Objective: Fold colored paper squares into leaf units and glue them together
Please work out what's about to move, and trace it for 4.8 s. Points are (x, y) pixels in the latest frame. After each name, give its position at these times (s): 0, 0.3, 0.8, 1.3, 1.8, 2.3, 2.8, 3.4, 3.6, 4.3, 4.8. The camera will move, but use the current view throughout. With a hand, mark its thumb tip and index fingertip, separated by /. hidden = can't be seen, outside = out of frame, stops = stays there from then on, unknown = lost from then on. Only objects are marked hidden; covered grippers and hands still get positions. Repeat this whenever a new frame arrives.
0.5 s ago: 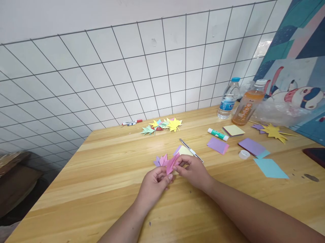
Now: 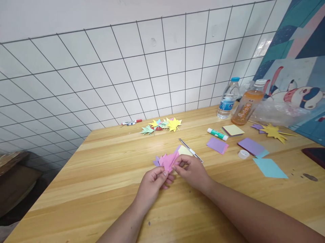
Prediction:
pink origami paper: (170, 163) (169, 163) (169, 163) (168, 164) (168, 165) (169, 161) (174, 165) (175, 163) (175, 166) (174, 174) (174, 175)
right hand: (174, 166)/(174, 168) (175, 167)/(174, 168) (174, 168)/(174, 170) (172, 170)/(171, 158) (170, 170)/(175, 171) (174, 163)/(180, 166) (176, 170)/(172, 156) (174, 167)/(174, 157) (174, 170)/(172, 163) (179, 170)/(173, 172) (181, 171)/(173, 173)

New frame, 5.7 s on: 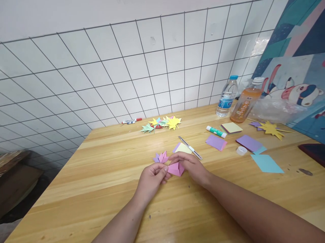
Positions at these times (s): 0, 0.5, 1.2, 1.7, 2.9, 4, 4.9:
pink origami paper: (176, 169) (174, 171) (175, 170) (174, 171) (169, 169) (172, 175) (169, 165)
right hand: (179, 164)/(169, 161) (174, 165)/(173, 168) (174, 165)/(175, 169) (175, 164)/(175, 167) (172, 168)/(171, 167) (177, 167)/(170, 171) (173, 173)/(167, 156)

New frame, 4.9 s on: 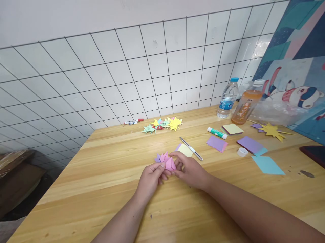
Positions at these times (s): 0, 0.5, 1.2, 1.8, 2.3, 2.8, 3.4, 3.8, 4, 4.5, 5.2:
pink origami paper: (170, 165) (170, 168) (173, 176) (172, 173) (171, 176) (170, 174) (169, 171) (170, 168) (170, 167) (170, 164) (171, 167)
left hand: (167, 163)/(170, 173) (166, 163)/(169, 172) (171, 172)/(171, 167) (169, 166)/(169, 171) (171, 168)/(171, 171) (170, 166)/(171, 169) (171, 168)/(171, 169) (169, 166)/(169, 167) (170, 169)/(171, 169) (172, 169)/(171, 167) (171, 168)/(171, 170)
right hand: (174, 173)/(169, 156) (176, 167)/(170, 163) (177, 167)/(170, 167) (178, 164)/(170, 157) (172, 170)/(173, 169) (172, 169)/(171, 164) (175, 170)/(177, 172) (172, 176)/(170, 171) (172, 171)/(171, 170) (173, 167)/(174, 166) (174, 167)/(172, 166)

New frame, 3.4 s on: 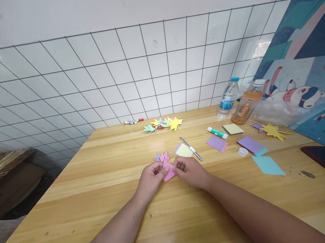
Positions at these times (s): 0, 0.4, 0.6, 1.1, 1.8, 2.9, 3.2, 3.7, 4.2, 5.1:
pink origami paper: (169, 171) (170, 168) (170, 166) (170, 163) (171, 167) (173, 173) (174, 174) (174, 173) (173, 171) (174, 173)
left hand: (171, 168)/(171, 169) (169, 166)/(169, 167) (170, 168)/(171, 169) (172, 168)/(171, 167) (171, 167)/(171, 170) (171, 169)/(171, 172) stops
right hand: (175, 170)/(176, 172) (172, 176)/(169, 171) (172, 171)/(171, 170) (173, 166)/(174, 165) (174, 167)/(172, 165) (176, 170)/(172, 169) (176, 169)/(172, 170) (173, 168)/(175, 171) stops

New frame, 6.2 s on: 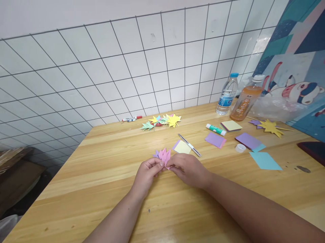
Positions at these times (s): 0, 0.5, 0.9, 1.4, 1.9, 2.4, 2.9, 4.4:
right hand: (172, 167)/(167, 168) (179, 167)/(170, 162) (175, 165)/(171, 163) (176, 167)/(170, 166) (173, 165)/(172, 152) (170, 163)/(174, 163) (174, 167)/(166, 166) (167, 166)/(175, 167)

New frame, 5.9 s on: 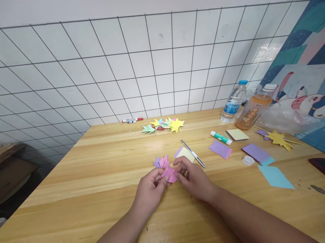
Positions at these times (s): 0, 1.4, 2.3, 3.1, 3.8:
left hand: (169, 176)/(170, 178) (175, 180)/(174, 173) (175, 179)/(174, 169) (174, 179)/(171, 173) (173, 177)/(170, 170)
right hand: (178, 174)/(173, 168) (176, 174)/(171, 166) (175, 177)/(172, 174) (174, 177)/(175, 176) (174, 174)/(171, 175)

